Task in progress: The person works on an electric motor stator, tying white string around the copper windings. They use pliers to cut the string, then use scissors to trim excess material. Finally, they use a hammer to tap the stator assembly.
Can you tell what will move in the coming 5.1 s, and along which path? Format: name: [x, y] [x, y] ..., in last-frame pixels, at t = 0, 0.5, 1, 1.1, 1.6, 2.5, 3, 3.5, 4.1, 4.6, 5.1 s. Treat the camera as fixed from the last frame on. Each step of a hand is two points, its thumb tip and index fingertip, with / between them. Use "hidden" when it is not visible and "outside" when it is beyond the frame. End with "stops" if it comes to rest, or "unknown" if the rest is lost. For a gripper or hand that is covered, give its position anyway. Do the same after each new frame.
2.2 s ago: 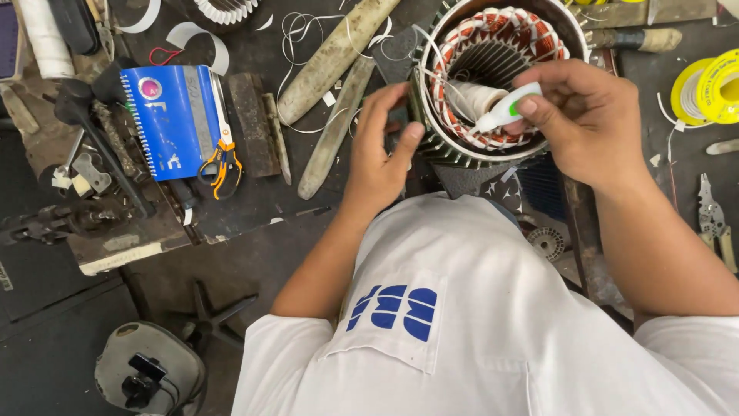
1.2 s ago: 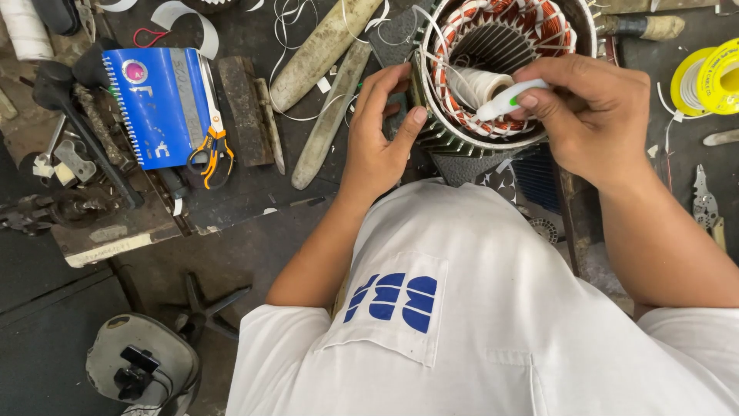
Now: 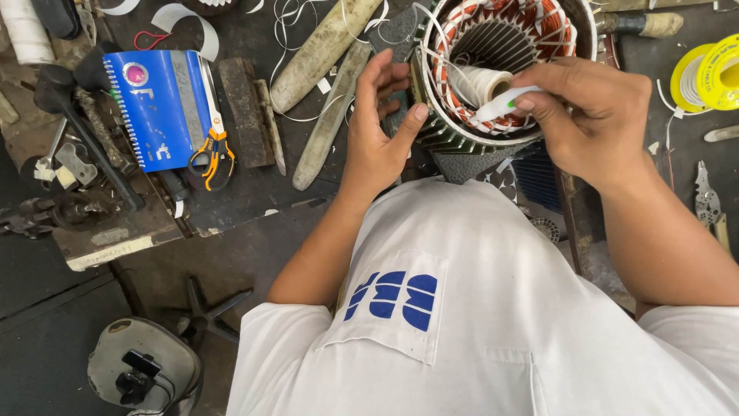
small white glue bottle with green label: [506, 104] [495, 115] [499, 119] [504, 115] [465, 172] [282, 108] [294, 122] stops
orange and black scissors: [217, 134] [217, 134] [217, 134] [217, 134] [217, 134] [217, 134] [213, 128] [327, 206] [636, 154] [609, 179] [599, 168]
left hand: [421, 109]/[389, 56] [419, 110]/[389, 58] [412, 115]/[385, 64] [405, 115]/[379, 67] [401, 202]/[403, 153] [287, 109]/[280, 107] [240, 167]/[195, 145] [352, 243]/[345, 198] [416, 99]/[453, 94] [421, 94]/[443, 95] [439, 100]/[443, 100]
right hand: [517, 90]/[515, 83] [520, 98]/[507, 101] [525, 106]/[518, 106] [527, 105]/[525, 98] [480, 183]/[488, 162] [508, 211]/[485, 196] [503, 217]/[482, 205] [477, 232]/[444, 208] [630, 220]/[618, 164] [661, 207]/[654, 160] [655, 187]/[642, 141]

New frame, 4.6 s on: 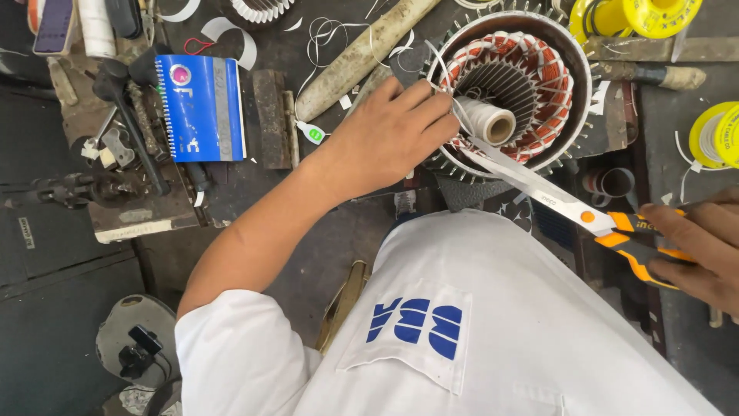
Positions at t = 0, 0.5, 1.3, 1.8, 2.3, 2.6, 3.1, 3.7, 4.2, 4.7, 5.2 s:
orange and black scissors: [600, 223] [591, 212] [589, 212] [640, 233] [608, 241] [592, 234] [565, 241] [567, 250] [609, 234] [714, 157] [650, 156]
spool of white string: [486, 120] [486, 120] [486, 120] [486, 120] [486, 120] [486, 120] [486, 120] [486, 120] [486, 120] [486, 120] [507, 121]
left hand: [420, 123]/[441, 126] [435, 129]/[439, 130] [434, 135]/[436, 136] [348, 94]/[380, 64] [464, 100]/[461, 125] [474, 97]/[469, 129] [482, 93]/[475, 121] [502, 93]/[493, 103] unknown
right hand: [652, 257]/[647, 211] [647, 237]/[636, 191] [642, 227]/[638, 196] [646, 277]/[664, 258] [629, 303]/[634, 243] [610, 293]/[615, 231] [572, 295]/[582, 252] [568, 307]/[579, 273] [602, 299]/[623, 252] [695, 194]/[720, 173] [658, 186]/[672, 158]

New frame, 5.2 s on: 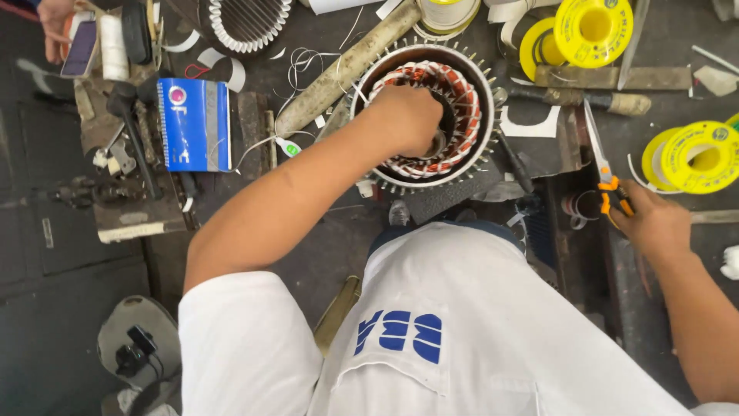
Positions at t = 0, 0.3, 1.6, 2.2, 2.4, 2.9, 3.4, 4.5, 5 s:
spool of white string: [430, 141] [405, 111] [168, 363] [153, 339] [224, 401] [186, 297] [310, 267] [205, 180] [209, 155]
left hand: [419, 135]/[411, 141] [356, 130]/[386, 97] [178, 363]/[152, 365] [156, 336]/[137, 340] [171, 351]/[187, 348] [181, 310]/[171, 315] [282, 269]/[286, 267] [220, 185]/[178, 165] [207, 178]/[216, 161]
right hand: [612, 208]/[623, 181] [625, 199]/[628, 173] [247, 318]/[234, 335] [215, 338]/[215, 340] [206, 337]/[211, 337] [253, 347]/[250, 343] [327, 241]/[301, 248] [283, 222]/[265, 206] [419, 138]/[452, 104]

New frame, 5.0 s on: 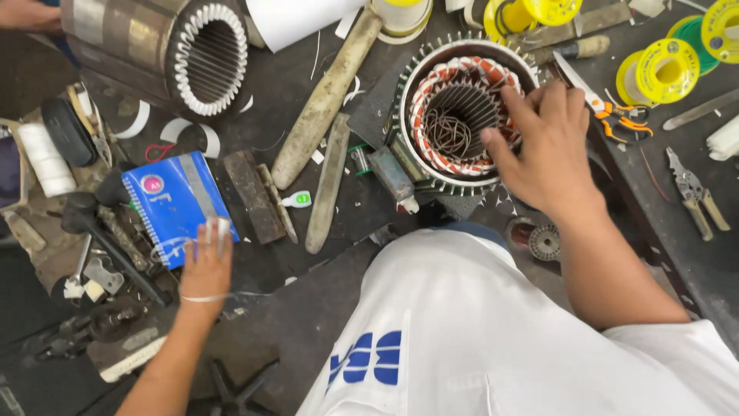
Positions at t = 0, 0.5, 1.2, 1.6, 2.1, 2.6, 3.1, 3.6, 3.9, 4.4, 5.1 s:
spool of white string: [218, 232] [241, 241] [246, 241] [243, 234] [247, 248] stops
green finned motor stator with copper windings: [468, 116] [473, 119] [474, 119] [473, 114] [466, 114] [453, 124] [468, 116] [470, 113] [461, 121] [454, 119] [458, 114]
left hand: [225, 257]/[228, 236] [251, 294]/[258, 260] [271, 277]/[271, 254] [285, 261]/[275, 236] [407, 203]/[375, 174] [364, 160]/[352, 151] [456, 150]/[398, 117] [435, 129]/[389, 107] [546, 175]/[501, 152] [504, 192]/[476, 157] [414, 186]/[386, 157]
right hand: [488, 133]/[509, 90] [467, 134]/[504, 91] [462, 136]/[510, 86] [510, 111]/[526, 65] [539, 69]/[513, 31] [566, 71]/[544, 61] [551, 82]/[528, 13] [580, 90]/[551, 38] [556, 57]/[518, 25] [545, 92]/[508, 47] [572, 73]/[527, 69]

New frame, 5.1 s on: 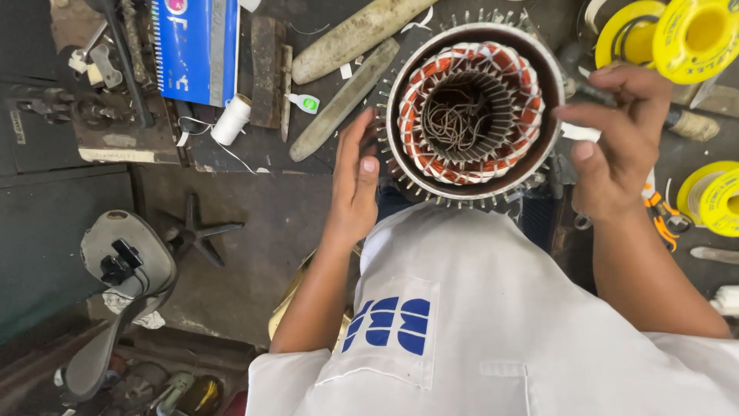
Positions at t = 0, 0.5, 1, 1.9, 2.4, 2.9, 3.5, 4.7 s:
mallet with beige head and black handle: hidden hidden hidden [526, 154] [511, 125] [508, 124] [642, 72] [503, 109]
left hand: [367, 161]/[368, 115] [366, 140]/[375, 99] [449, 212]/[433, 148] [455, 213]/[377, 110] [454, 214]/[371, 114] [454, 215]/[371, 114] [426, 209]/[361, 89] [425, 153]/[385, 70]
right hand: [587, 146]/[560, 110] [489, 173]/[471, 157] [641, 178]/[650, 163] [554, 207]/[556, 144] [529, 197]/[504, 134] [530, 193]/[500, 130] [642, 148]/[669, 65] [598, 159]/[535, 102]

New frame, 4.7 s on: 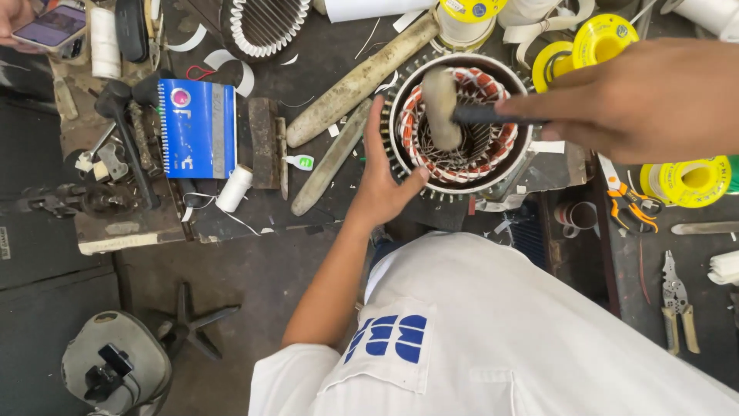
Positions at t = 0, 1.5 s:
mallet with beige head and black handle: [479, 114] [613, 117]
left hand: [423, 163]/[377, 104] [424, 104]/[405, 56]
right hand: [565, 133]/[502, 103] [615, 157]/[626, 124]

